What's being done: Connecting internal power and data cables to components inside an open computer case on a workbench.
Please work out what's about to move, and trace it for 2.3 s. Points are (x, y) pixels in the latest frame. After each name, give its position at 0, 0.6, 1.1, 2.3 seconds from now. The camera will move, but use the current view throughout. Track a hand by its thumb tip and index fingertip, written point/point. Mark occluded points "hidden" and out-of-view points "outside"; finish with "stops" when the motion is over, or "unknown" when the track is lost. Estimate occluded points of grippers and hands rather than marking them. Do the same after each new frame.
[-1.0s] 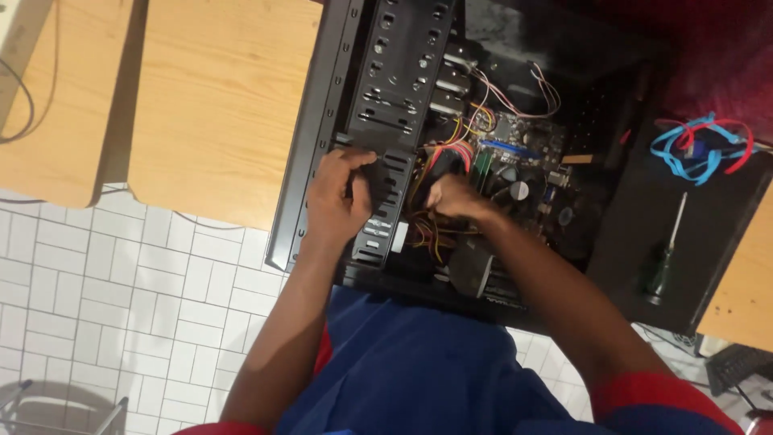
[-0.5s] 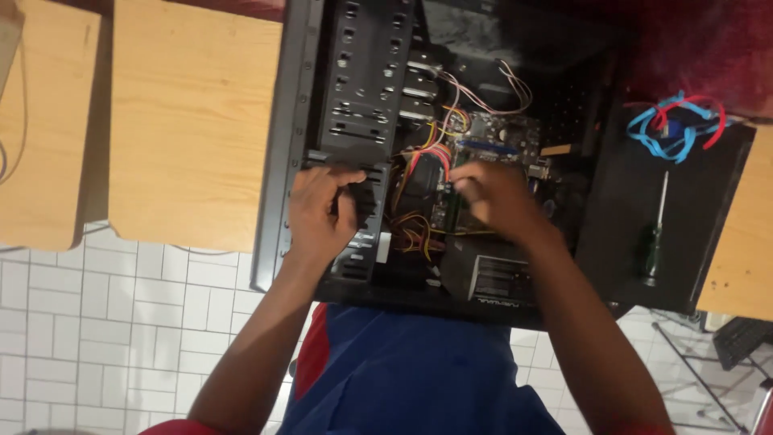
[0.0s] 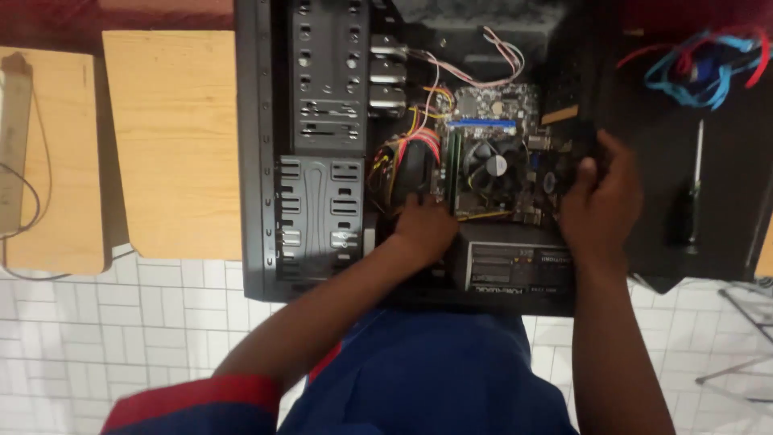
left hand: (444, 231)/(447, 227) (444, 239)/(432, 212) (441, 207)/(438, 188) (291, 153)/(301, 146)
right hand: (591, 160)/(604, 134) (594, 162)/(607, 134) (592, 161)/(603, 132) (417, 215)/(413, 200)

